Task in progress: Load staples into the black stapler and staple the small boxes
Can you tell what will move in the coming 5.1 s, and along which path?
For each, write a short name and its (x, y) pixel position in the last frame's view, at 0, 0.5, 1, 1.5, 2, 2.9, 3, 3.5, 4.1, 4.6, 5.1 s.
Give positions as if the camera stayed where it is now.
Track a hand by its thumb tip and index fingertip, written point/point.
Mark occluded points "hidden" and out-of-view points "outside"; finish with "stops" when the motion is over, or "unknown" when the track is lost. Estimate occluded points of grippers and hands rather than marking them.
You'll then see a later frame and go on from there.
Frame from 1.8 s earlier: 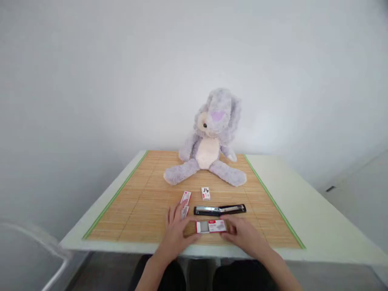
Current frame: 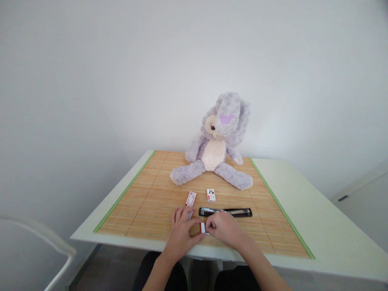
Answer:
black stapler: (226, 213) (226, 213) (226, 213) (226, 213) (225, 212) (209, 208) (208, 209) (213, 210) (230, 213) stops
larger red and white staple box: (205, 228) (214, 228) (211, 228) (209, 228) (210, 229) (210, 229) (210, 229) (210, 229) (200, 223) (195, 219) (196, 215)
small white box with red print: (190, 214) (190, 214) (190, 214) (190, 214) (190, 214) (190, 214) (190, 214) (190, 214) (190, 214) (189, 210) (177, 209)
left hand: (203, 236)/(203, 225) (203, 236)/(202, 222) (203, 236)/(204, 224) (204, 239)/(202, 223) (204, 238)/(202, 214) (205, 238)/(202, 215) (205, 238)/(202, 215) (205, 238)/(205, 217) (197, 230)/(197, 223) (195, 222)/(192, 209) (197, 217)/(194, 201)
right hand: (211, 228)/(207, 232) (225, 231)/(220, 224) (219, 234)/(217, 234) (218, 235)/(211, 222) (251, 216)/(249, 204) (209, 211)/(210, 208) (208, 212)/(208, 209) (221, 213)/(220, 210) (233, 219)/(239, 224) stops

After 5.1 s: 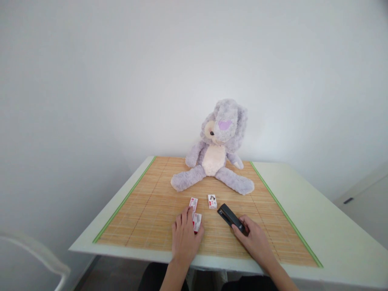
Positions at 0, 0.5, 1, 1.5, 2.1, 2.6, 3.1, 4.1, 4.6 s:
larger red and white staple box: (197, 222) (176, 222) (164, 221) stops
small white box with red print: (193, 205) (174, 206) (162, 205) stops
small white box with red print: (179, 217) (168, 216) (158, 216) (154, 222) (154, 222) hidden hidden hidden hidden
small white box with black picture: (212, 201) (212, 201) (212, 201) (212, 198) (187, 205) (167, 206) stops
left hand: (199, 224)/(195, 208) (177, 223)/(173, 210) (164, 222)/(160, 208) (218, 207)/(221, 202) (190, 207)/(191, 205) (169, 209)/(169, 205) (172, 215)/(170, 202) (168, 212)/(166, 201) (167, 213)/(166, 206)

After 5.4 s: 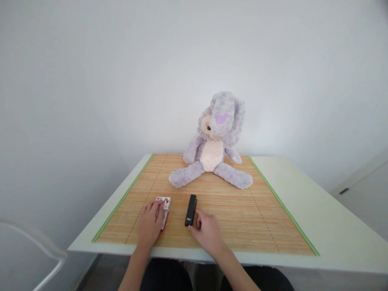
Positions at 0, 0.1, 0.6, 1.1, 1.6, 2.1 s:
black stapler: (191, 210) (183, 211) (166, 213) stops
larger red and white staple box: (164, 220) (164, 220) (159, 219) stops
right hand: (192, 227)/(193, 214) (183, 228)/(185, 214) (165, 231)/(169, 217) (163, 233)/(169, 216) stops

